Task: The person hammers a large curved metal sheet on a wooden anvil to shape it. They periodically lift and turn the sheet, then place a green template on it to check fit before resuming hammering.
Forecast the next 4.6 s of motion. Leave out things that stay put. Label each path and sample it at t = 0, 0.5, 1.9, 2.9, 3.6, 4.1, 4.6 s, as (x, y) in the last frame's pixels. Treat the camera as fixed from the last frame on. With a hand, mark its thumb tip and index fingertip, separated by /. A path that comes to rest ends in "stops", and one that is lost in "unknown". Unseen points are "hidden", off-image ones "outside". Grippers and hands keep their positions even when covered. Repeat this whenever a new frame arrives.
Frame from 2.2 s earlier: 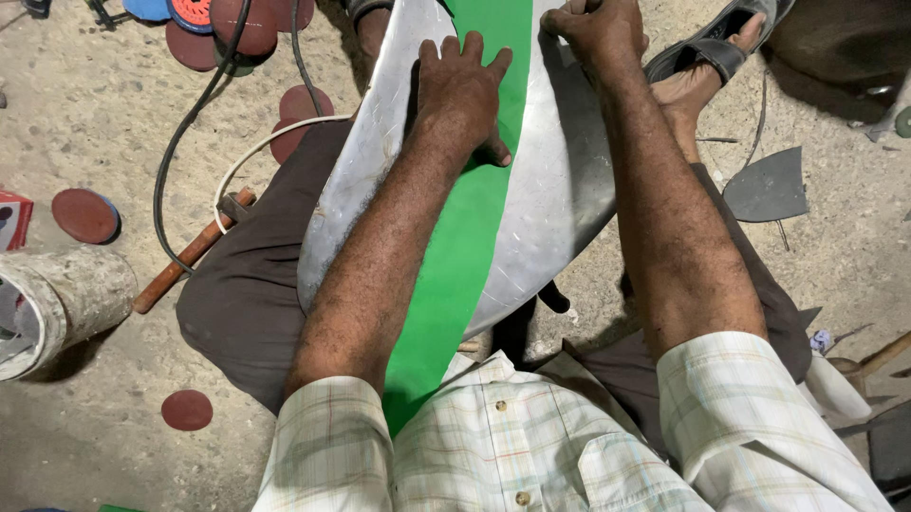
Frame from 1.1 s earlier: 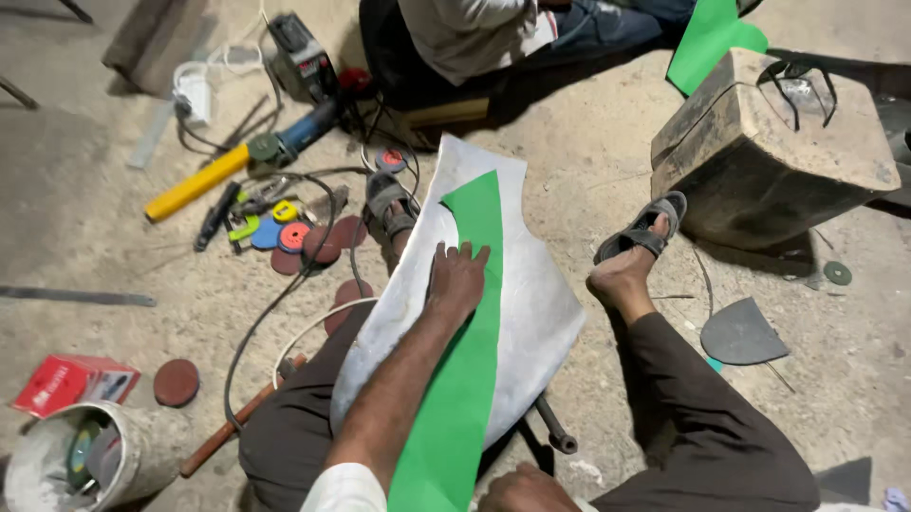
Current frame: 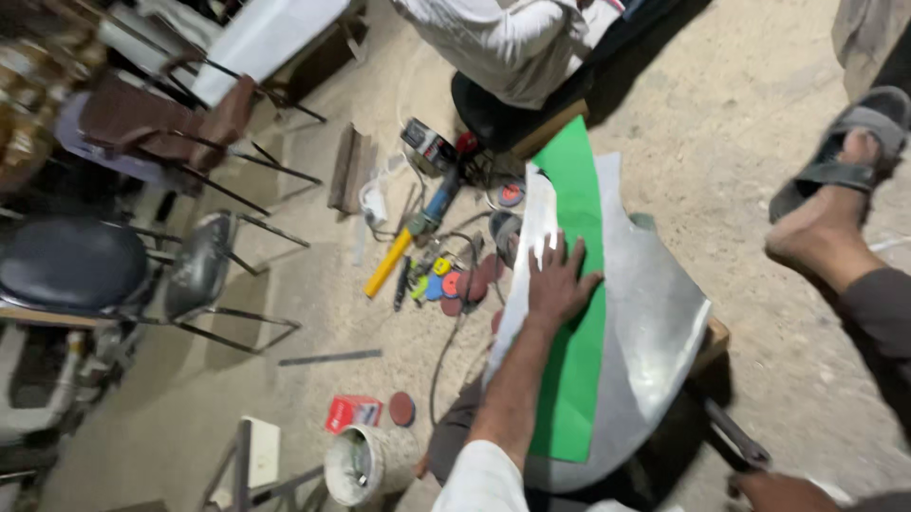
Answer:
curved metal sheet: (619, 327) (638, 322) (630, 318) (627, 322) (625, 310) (625, 310) (633, 313)
green paper template: (575, 306) (589, 319) (588, 302) (582, 299) (584, 312) stops
left hand: (604, 277)/(580, 241) (582, 279)/(563, 266) (505, 192)/(531, 205) (651, 272)/(608, 238) (581, 217)/(569, 215) (567, 262)/(525, 224) (558, 290)/(512, 244)
right hand: (741, 505)/(748, 489) outside outside/(759, 504) outside/(761, 510) outside/(751, 506) outside/(757, 511) outside/(760, 509)

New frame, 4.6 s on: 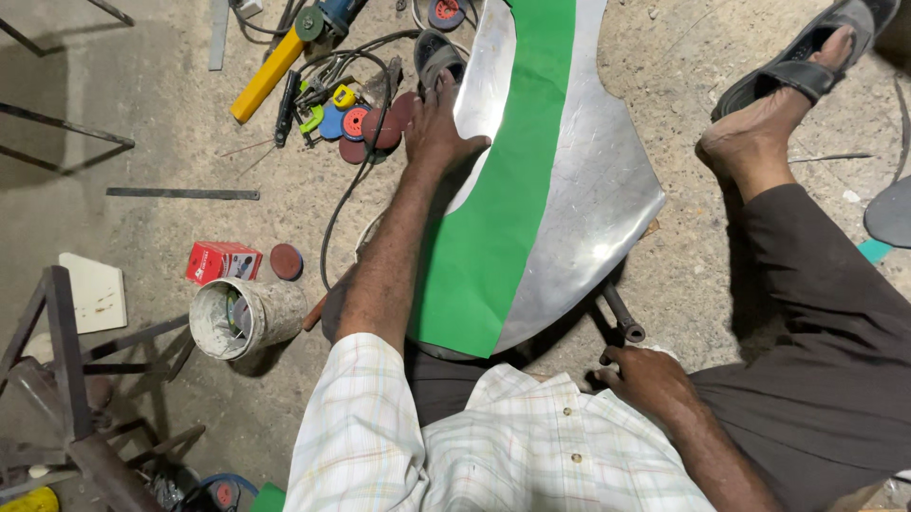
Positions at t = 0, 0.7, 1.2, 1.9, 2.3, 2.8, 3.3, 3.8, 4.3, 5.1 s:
curved metal sheet: (555, 185) (549, 190) (547, 206) (561, 195) (559, 188) (520, 187) (516, 187) (517, 189) (528, 190) (514, 187)
left hand: (484, 145)/(440, 74) (482, 154)/(449, 103) (439, 222)/(434, 152) (490, 147)/(468, 80) (471, 37)/(403, 10) (568, 229)/(537, 175) (559, 234)/(536, 182) (557, 238)/(537, 186) (560, 254)/(539, 201) (552, 252)/(532, 218)

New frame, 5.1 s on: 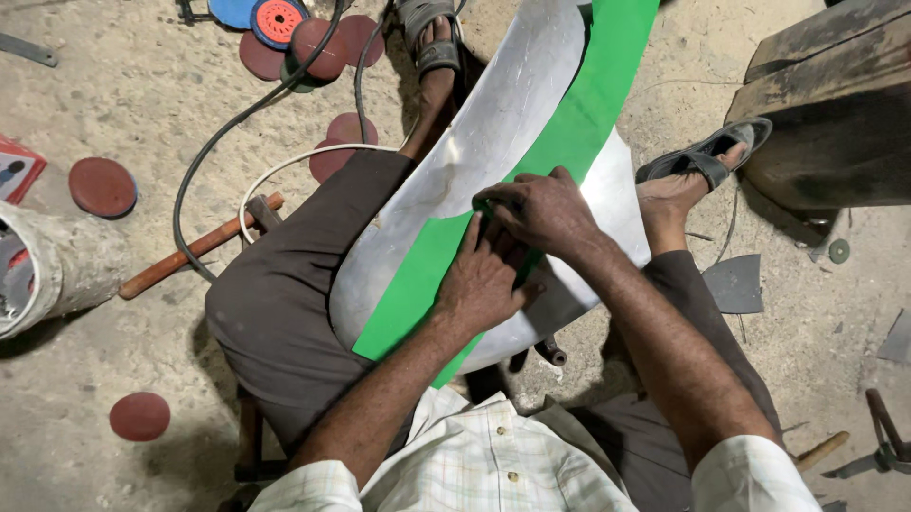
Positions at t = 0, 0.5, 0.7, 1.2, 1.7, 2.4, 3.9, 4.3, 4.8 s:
curved metal sheet: (484, 192) (507, 204) (522, 215) (517, 204) (488, 259) (509, 203) (500, 205) (501, 200) (516, 211)
green paper template: (527, 178) (520, 184) (507, 182) (505, 189) (466, 249) (537, 149) hidden hidden hidden
left hand: (537, 285)/(517, 241) (534, 280)/(520, 220) (516, 279)/(505, 225) (505, 273)/(505, 228) (477, 281)/(494, 243) (557, 214)/(545, 156) (514, 308)/(504, 255) (399, 253)/(353, 232) (405, 167)/(364, 172)
right hand: (495, 211)/(482, 197) (593, 74)/(595, 59) (601, 101)/(612, 93) (621, 146)/(622, 144) (569, 310)/(571, 286) (534, 441)/(524, 421) (569, 379)/(569, 364) (561, 364)/(561, 353) (571, 359)/(571, 346)

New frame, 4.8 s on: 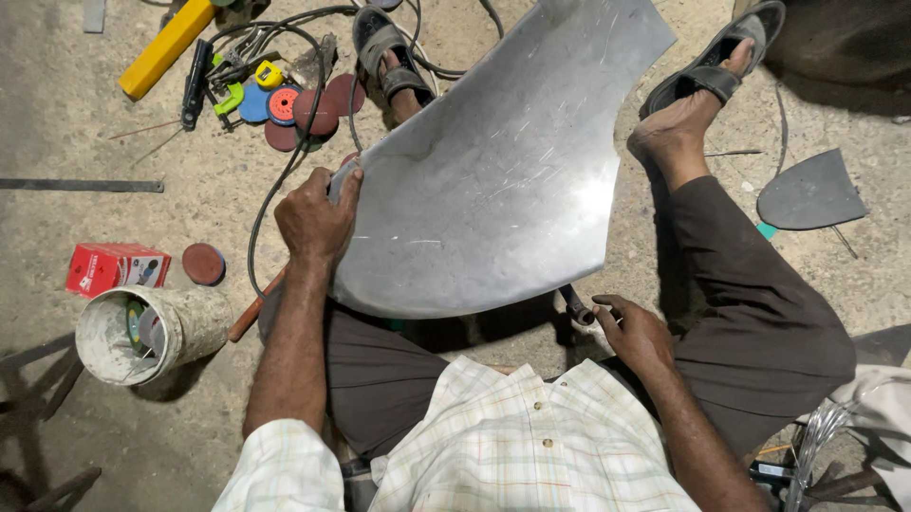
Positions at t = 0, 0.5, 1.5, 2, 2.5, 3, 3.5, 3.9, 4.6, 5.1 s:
curved metal sheet: (498, 185) (493, 192) (500, 211) (491, 199) (492, 180) (498, 196) (509, 200) (507, 204) (494, 217) (498, 211)
left hand: (360, 176)/(333, 190) (359, 214)/(345, 223) (385, 231)/(360, 203) (373, 240)/(346, 226) (372, 243)/(342, 225) (374, 239)/(342, 222) (401, 275)/(380, 270) (397, 279)/(383, 273) stops
right hand: (595, 311)/(597, 300) (593, 322)/(594, 306) (855, 214)/(898, 174) outside (788, 113)/(754, 133) (608, 240)/(599, 240) (614, 245)/(611, 244) (614, 242)/(610, 237) (623, 260)/(602, 278) (649, 251)/(615, 258)

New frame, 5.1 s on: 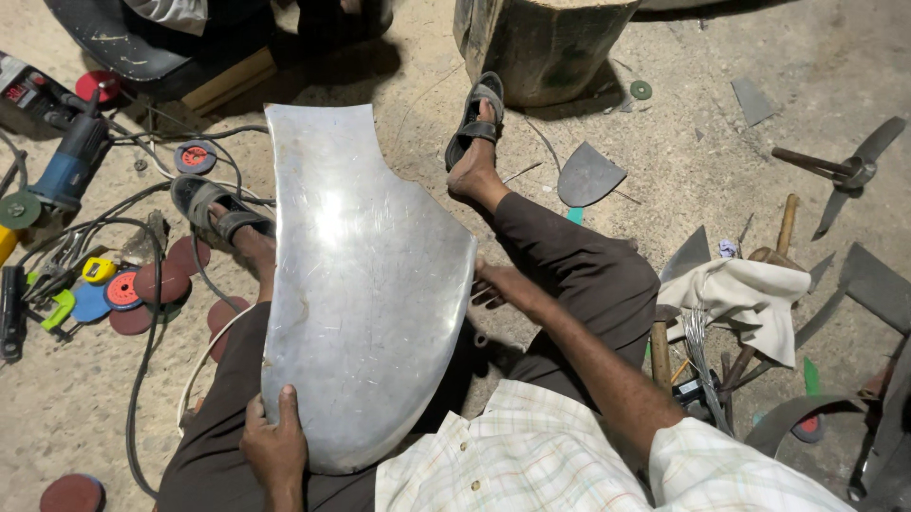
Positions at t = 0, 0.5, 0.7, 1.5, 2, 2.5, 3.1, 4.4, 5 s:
curved metal sheet: (359, 284) (364, 274) (371, 284) (377, 360) (377, 360) (377, 360) (377, 360) (379, 288) (382, 269)
left hand: (287, 388)/(270, 393) (287, 391)/(272, 391) (290, 392)/(274, 393) (378, 478)/(383, 439) (552, 498)/(552, 448) (608, 496)/(607, 452) (459, 429)/(447, 409) (404, 291)/(354, 255) (420, 327)/(374, 287)
right hand: (483, 258)/(472, 278) (585, 138)/(547, 147) (556, 165)/(533, 179) (500, 328)/(503, 312) (504, 337)/(505, 320) (504, 342)/(507, 325) (506, 348)/(504, 328) (644, 403)/(658, 378) (624, 313)/(633, 293)

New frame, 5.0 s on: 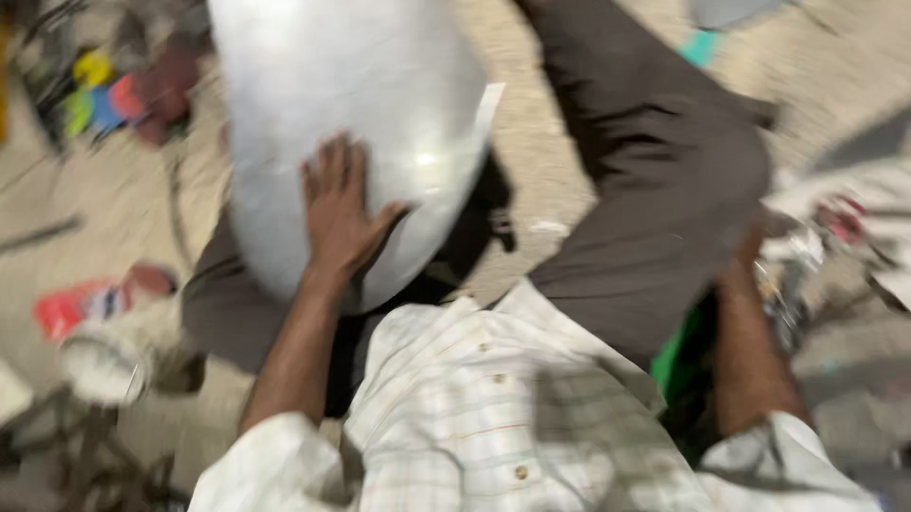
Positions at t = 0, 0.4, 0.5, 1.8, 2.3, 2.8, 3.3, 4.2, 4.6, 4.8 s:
curved metal sheet: (356, 121) (353, 125) (344, 132) (308, 193) (314, 150) (336, 158) (338, 182) (346, 179) (335, 180) (330, 182)
dark steel-headed hammer: hidden hidden hidden (352, 125) (393, 140) (371, 111) (388, 101) (391, 131) (390, 133) (381, 118)
left hand: (408, 203)/(354, 139) (433, 222)/(375, 153) (431, 255)/(383, 182) (284, 256)/(273, 268) (286, 225)/(280, 246) (287, 227)/(280, 243) (292, 226)/(286, 239) (320, 229)/(322, 255) (308, 229)/(307, 257) (303, 227)/(301, 254)
right hand: (707, 203)/(734, 176) (722, 151)/(742, 132) (735, 143)/(756, 126) (345, 163)/(371, 167) (383, 185)/(394, 179) (348, 171)/(374, 172) (350, 150)/(366, 152) (349, 180)/(376, 182) (356, 181)/(376, 178) (370, 169)/(391, 173)

